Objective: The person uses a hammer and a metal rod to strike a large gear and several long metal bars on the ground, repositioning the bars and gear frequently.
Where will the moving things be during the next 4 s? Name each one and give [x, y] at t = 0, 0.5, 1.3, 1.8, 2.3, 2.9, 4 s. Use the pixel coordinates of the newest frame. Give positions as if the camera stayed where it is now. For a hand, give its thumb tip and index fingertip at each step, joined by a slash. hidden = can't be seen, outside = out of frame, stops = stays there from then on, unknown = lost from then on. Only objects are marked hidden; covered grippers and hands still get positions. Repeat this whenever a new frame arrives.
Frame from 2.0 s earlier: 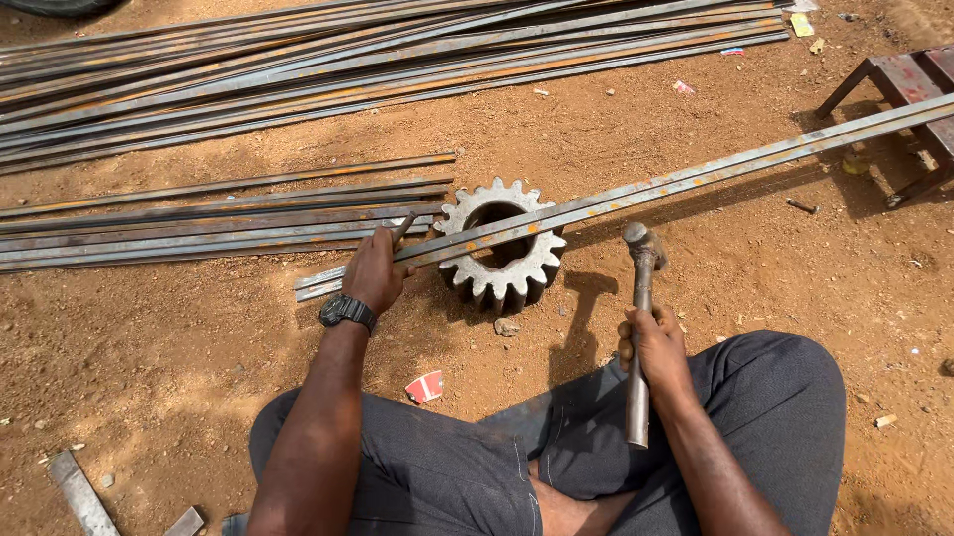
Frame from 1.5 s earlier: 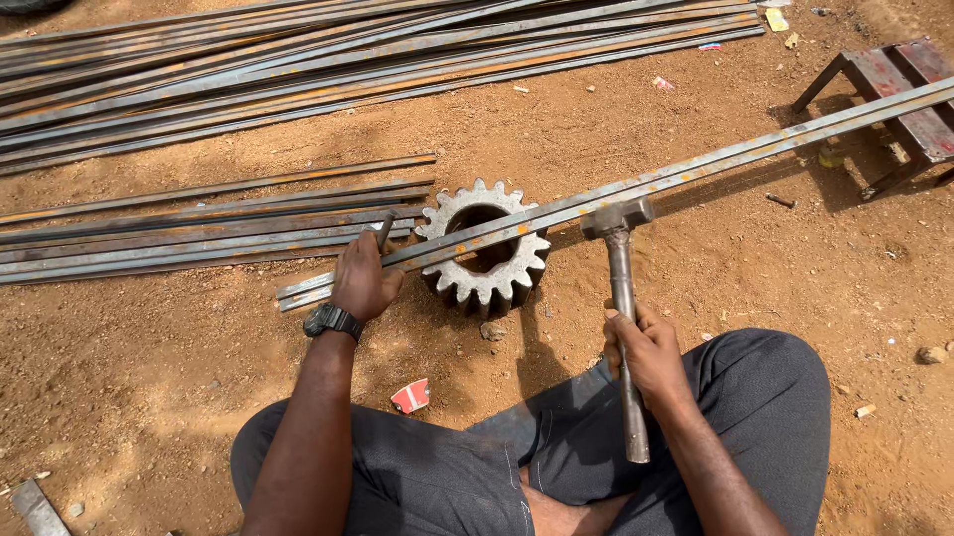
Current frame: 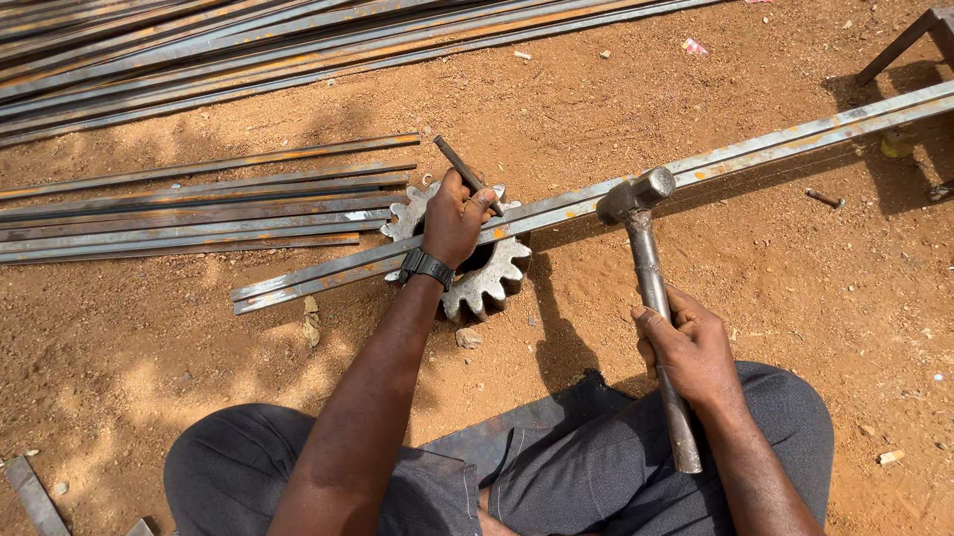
steel hammer with pipe handle: [653, 289] [636, 289] [554, 251] [623, 341] [624, 336] [623, 332] [634, 328]
short dark metal chisel rod: [468, 176] [478, 175] [504, 192] [485, 175] [486, 177] [490, 182] [470, 168]
left hand: [488, 191]/[480, 183] [497, 196]/[485, 189] [496, 213]/[499, 188] [502, 202]/[487, 197] [504, 204]/[492, 199] [504, 208]/[494, 203] [483, 191]/[478, 186]
right hand: [638, 311]/[638, 300] [627, 320]/[639, 291] [551, 265]/[571, 173] [606, 347]/[626, 296] [610, 344]/[635, 296] [609, 346]/[639, 299] [621, 340]/[640, 295]

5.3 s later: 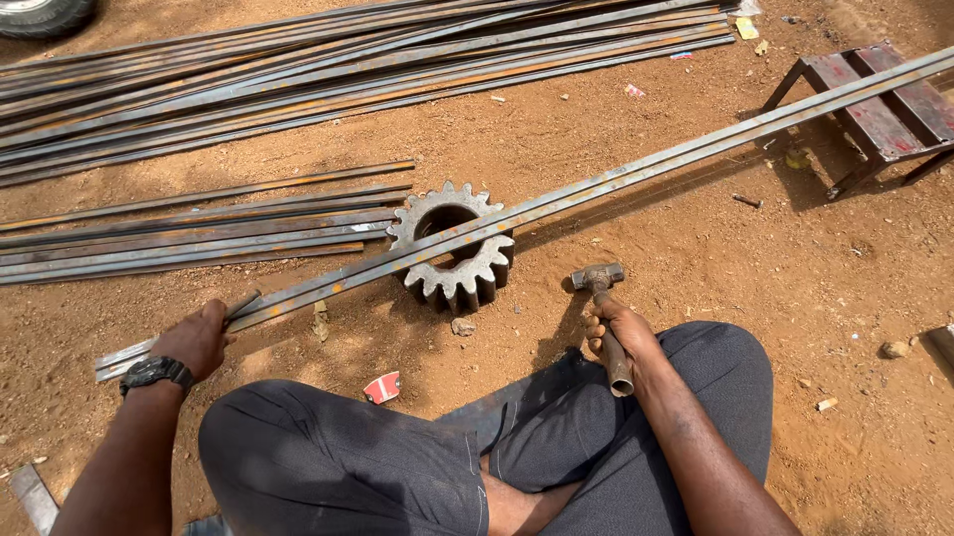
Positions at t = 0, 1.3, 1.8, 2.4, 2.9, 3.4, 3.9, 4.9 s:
steel hammer with pipe handle: [608, 325] [616, 331] [617, 325] [609, 325] [717, 157] [605, 252] [626, 311] [628, 315]
short dark metal chisel rod: [238, 307] [462, 172] [460, 173] [488, 181] [497, 194] [480, 180] [467, 182] [474, 186]
pair of long square steel bars: [529, 210] [488, 204] stops
left hand: [232, 332]/[220, 327] [482, 187]/[472, 185] [478, 186]/[470, 182] [490, 199]/[484, 187] [480, 208]/[487, 190] [474, 199]/[479, 185] [485, 198]/[479, 195] [491, 205]/[485, 201]
right hand: [602, 308]/[596, 303] [604, 315]/[602, 297] [606, 312]/[608, 293] [597, 313]/[604, 292] [637, 230]/[729, 140] [587, 264]/[598, 221] [617, 301]/[623, 281] [620, 304]/[618, 285]

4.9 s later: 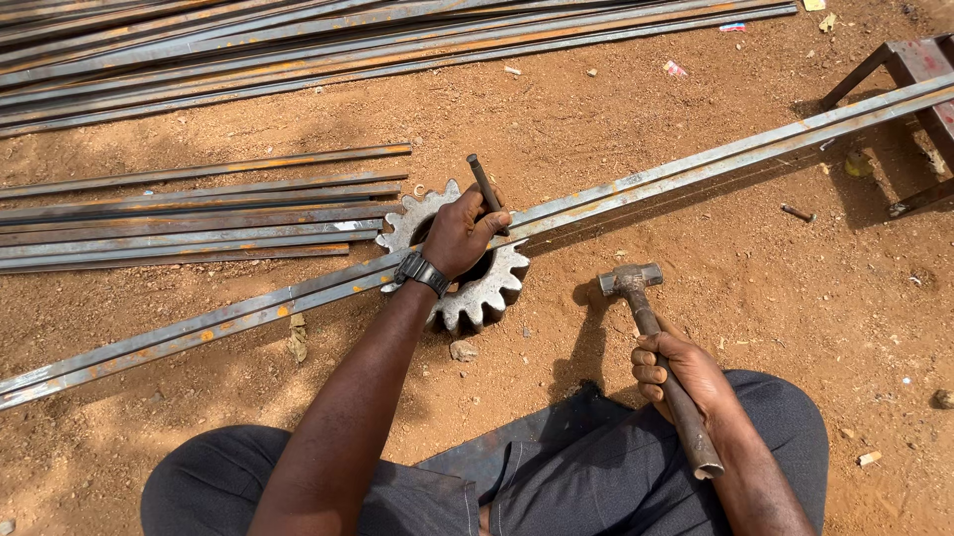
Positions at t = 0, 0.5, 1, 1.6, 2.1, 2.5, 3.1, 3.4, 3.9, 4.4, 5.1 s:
steel hammer with pipe handle: [657, 351] [742, 303] [607, 290] [625, 351] [625, 353] [618, 355] [617, 356] [623, 362] [627, 359] [628, 361] [812, 342]
short dark metal chisel rod: [487, 192] [516, 211] [521, 216] [458, 213] [444, 222] [293, 266] [295, 231] [457, 161] [451, 161] [455, 162] [491, 191]
pair of long square steel bars: [514, 226] [514, 226] [514, 226] [486, 241] [491, 238] [451, 253] [475, 226] stops
left hand: [506, 217]/[500, 210] [518, 228]/[512, 209] [517, 226]/[512, 211] [456, 257]/[441, 233] [441, 261]/[427, 243] [306, 311]/[282, 284] [306, 280]/[309, 246] [474, 179]/[465, 173] [471, 178]/[467, 169] [477, 183]/[470, 175] [483, 209]/[488, 186]
right hand: [651, 341]/[647, 312] [696, 383]/[778, 292] [589, 312]/[614, 233] [616, 329]/[613, 337] [615, 346]/[610, 327] [609, 348]/[602, 337] [609, 344]/[606, 326] [616, 346]/[614, 316] [616, 342]/[621, 313] [615, 346]/[621, 317] [637, 330]/[763, 228]

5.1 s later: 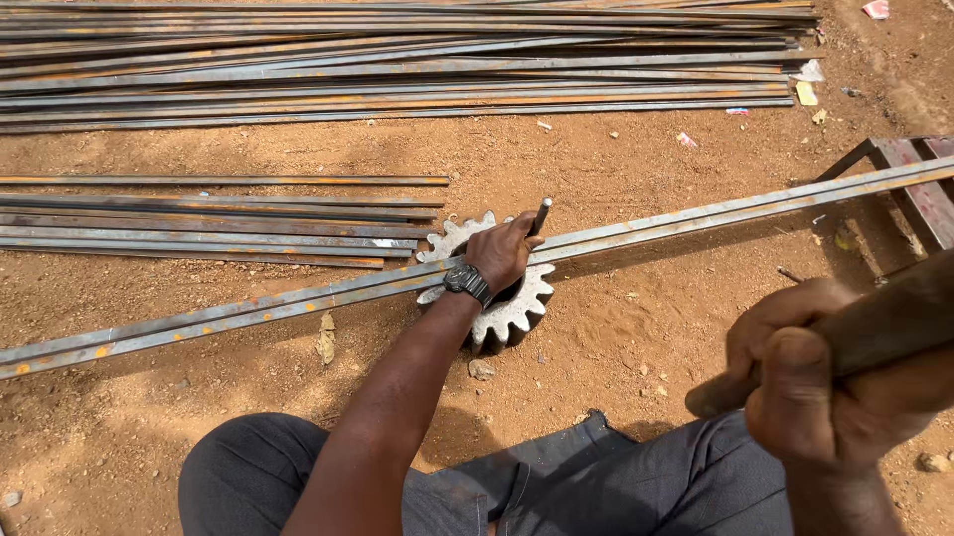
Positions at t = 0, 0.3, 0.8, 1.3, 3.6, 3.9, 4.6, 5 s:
steel hammer with pipe handle: [865, 331] [618, 253] [658, 371] [635, 370] [532, 310] [423, 341] [619, 372] [607, 372]
short dark metal chisel rod: [537, 222] [539, 215] [526, 203] [529, 205] hidden hidden [410, 260] [347, 271]
pair of long square steel bars: [529, 253] [529, 253] [529, 253] [529, 253] hidden [364, 231] [494, 273] [449, 278]
right hand: [712, 323]/[824, 243] [607, 290]/[628, 218] [643, 372]/[659, 330] [623, 371]/[640, 327] [528, 338]/[536, 324] [416, 365]/[426, 356] [603, 377]/[610, 365] [585, 379]/[595, 370]

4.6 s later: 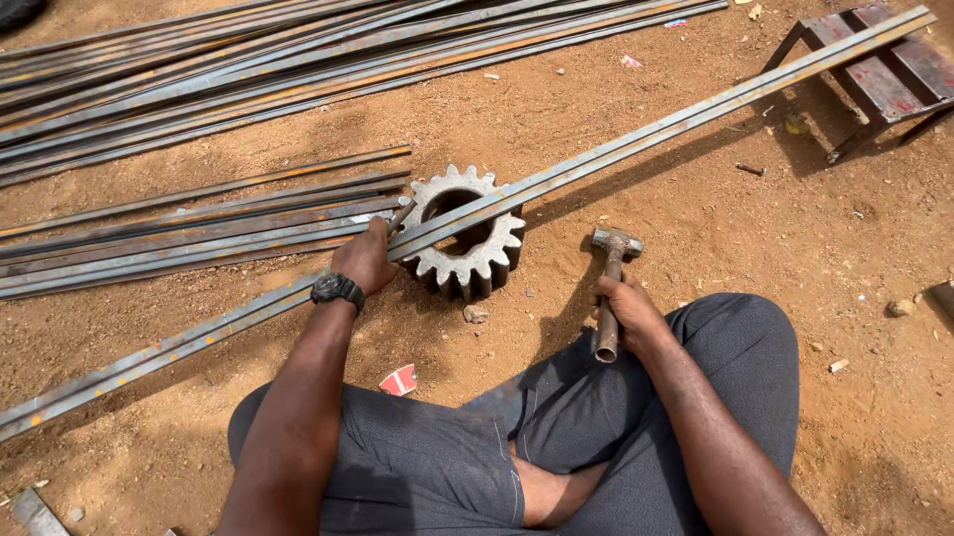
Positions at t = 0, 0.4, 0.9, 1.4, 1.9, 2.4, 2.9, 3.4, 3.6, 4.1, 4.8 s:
steel hammer with pipe handle: [611, 286] [600, 289] [566, 304] [566, 304] [566, 304] [566, 304] [560, 311] [583, 289] [604, 290] [600, 292] [581, 307]
short dark metal chisel rod: [398, 219] [341, 241] [196, 298] [169, 304] [172, 302] [160, 308] [152, 226] [333, 211] [338, 209] [339, 209] [372, 206]
pair of long square steel bars: [477, 211] [438, 225] [369, 256] [335, 269] [335, 268] [334, 272] [348, 263] stops
left hand: [391, 267]/[380, 237] [331, 286]/[327, 259] [194, 345]/[186, 321] [167, 349]/[158, 324] [176, 348]/[160, 329] [176, 355]/[153, 331] [216, 252]/[187, 233] [355, 218]/[351, 213] [357, 220]/[353, 216] [358, 219]/[355, 214] [384, 226]/[367, 207]
right hand: [596, 286]/[600, 277] [580, 292]/[589, 286] [541, 181]/[561, 122] [520, 191]/[532, 170] [525, 193]/[549, 176] [529, 197]/[560, 181] [546, 270]/[581, 264] [560, 278]/[562, 282] [577, 269]/[572, 271] [573, 276]/[571, 276] [538, 296]/[541, 307]

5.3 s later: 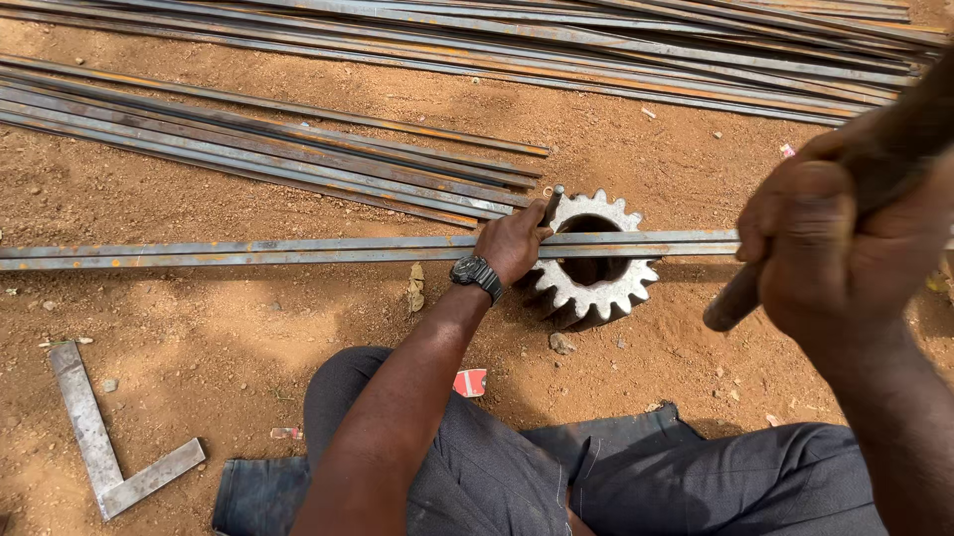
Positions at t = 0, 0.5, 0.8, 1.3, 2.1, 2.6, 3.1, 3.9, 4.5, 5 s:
steel hammer with pipe handle: [850, 194] [678, 368] [660, 378] [657, 380] [884, 342] [697, 360] [689, 364] [666, 362] stops
short dark metal chisel rod: [550, 210] [533, 198] [531, 202] [531, 205] [553, 233] [541, 204] [517, 215] [398, 194] [443, 197] [510, 219]
pair of long square steel bars: [477, 247] [477, 247] [477, 247] [477, 247] [477, 247] [477, 247] [506, 248] [489, 239] [441, 249] [436, 253]
left hand: [544, 229]/[540, 212] [552, 223]/[545, 210] [545, 233]/[543, 223] [545, 236]/[543, 220] [546, 248]/[549, 230] [544, 225]/[538, 209] [491, 273]/[489, 231] [386, 256]/[380, 221] [444, 270]/[421, 223] [479, 262]/[484, 237]
right hand: [775, 192]/[765, 206] [654, 364]/[674, 379] [641, 373]/[658, 386] [637, 375]/[651, 385] [823, 338]/[802, 317] [682, 349]/[683, 369] [682, 361]/[694, 351] [739, 254]/[751, 239] [681, 277]/[687, 247] [711, 265]/[737, 252]

